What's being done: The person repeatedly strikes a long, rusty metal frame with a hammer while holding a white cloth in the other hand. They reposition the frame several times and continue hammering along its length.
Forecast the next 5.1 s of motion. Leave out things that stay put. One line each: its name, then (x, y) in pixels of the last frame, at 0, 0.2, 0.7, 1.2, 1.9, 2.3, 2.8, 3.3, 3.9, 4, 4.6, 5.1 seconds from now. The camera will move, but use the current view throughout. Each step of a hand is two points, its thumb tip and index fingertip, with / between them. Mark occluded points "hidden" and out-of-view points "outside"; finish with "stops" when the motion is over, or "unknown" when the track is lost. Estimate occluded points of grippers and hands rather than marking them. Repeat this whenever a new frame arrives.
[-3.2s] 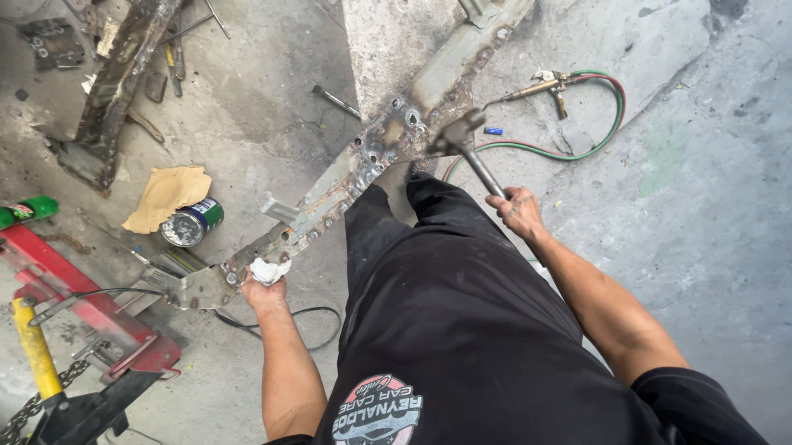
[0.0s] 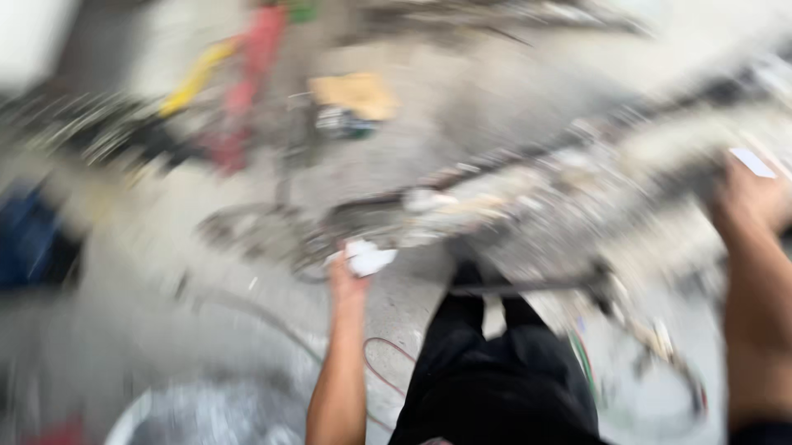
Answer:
long rusty metal frame: (544, 173) (526, 181) (535, 195) (543, 206) (539, 220) (511, 215) (543, 209) (530, 207) (538, 214) (533, 216) (526, 236) (539, 246)
ball-peen hammer: (544, 286) (544, 286) (544, 286) (544, 286) (544, 286) (544, 286) (544, 286) (544, 286) (544, 286) (544, 286) (551, 291) (570, 340)
white cloth: (366, 257) (355, 253) (383, 267) (400, 282) (410, 294) (314, 267) (338, 245) (311, 255) (328, 267) (327, 270) (332, 279) (352, 287)
steel chisel bar: hidden (789, 181) (728, 263) (763, 206) (626, 240) stops
left hand: (344, 244)/(353, 239) (333, 235)/(342, 230) (364, 247)/(376, 240) (385, 260)/(396, 253) (393, 274)/(399, 269) (315, 277)/(310, 286) (342, 252)/(331, 253) (310, 260)/(304, 260) (335, 267)/(324, 270) (336, 271)/(328, 270) (341, 279)/(327, 287) (357, 287)/(343, 296)
right hand: (727, 148)/(748, 139) (723, 172)/(736, 162) (730, 303)/(750, 297) (725, 213)/(743, 220) (512, 227)/(503, 227) (506, 226)/(495, 214) (541, 229)/(529, 218) (503, 234)/(490, 228) (486, 256)/(497, 255) (497, 270)/(508, 269) (504, 283)/(513, 284) (537, 342)/(532, 350)

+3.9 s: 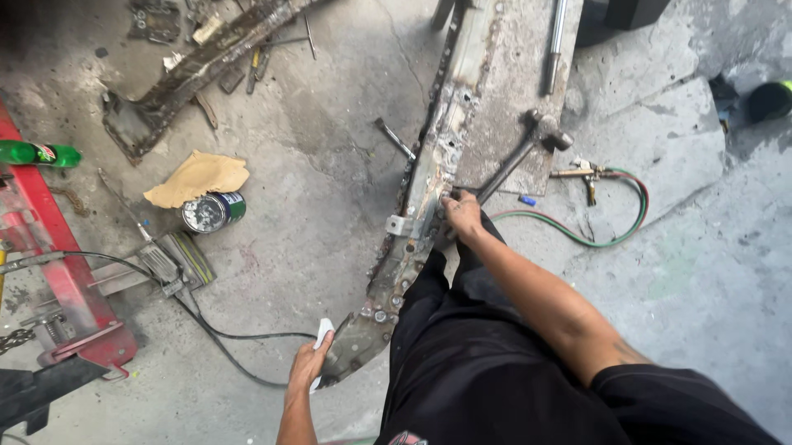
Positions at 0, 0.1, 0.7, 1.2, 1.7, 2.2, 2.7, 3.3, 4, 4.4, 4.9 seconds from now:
long rusty metal frame: (442, 142) (441, 146) (447, 168) (462, 166) (470, 170) (472, 174) (472, 169) (470, 161) stops
ball-peen hammer: (511, 163) (511, 163) (510, 174) (557, 188) (501, 163) (510, 160) (524, 129) (505, 104) (503, 103) (525, 72) (546, 47)
white cloth: (323, 340) (325, 342) (336, 347) (359, 337) (374, 341) stops
left hand: (331, 332)/(321, 348) (335, 332)/(324, 345) (345, 337)/(338, 359) (363, 331)/(358, 353) (377, 335)/(371, 357) (379, 337)/(378, 361) stops
right hand: (444, 194)/(449, 189) (462, 195)/(467, 189) (473, 203)/(478, 200) (536, 216)/(538, 225) (496, 200)/(500, 216) (503, 196)/(508, 213) (515, 164)/(516, 183) (501, 123)/(507, 143) (503, 123)/(509, 146) (512, 95)/(515, 115) (534, 73)/(532, 95)

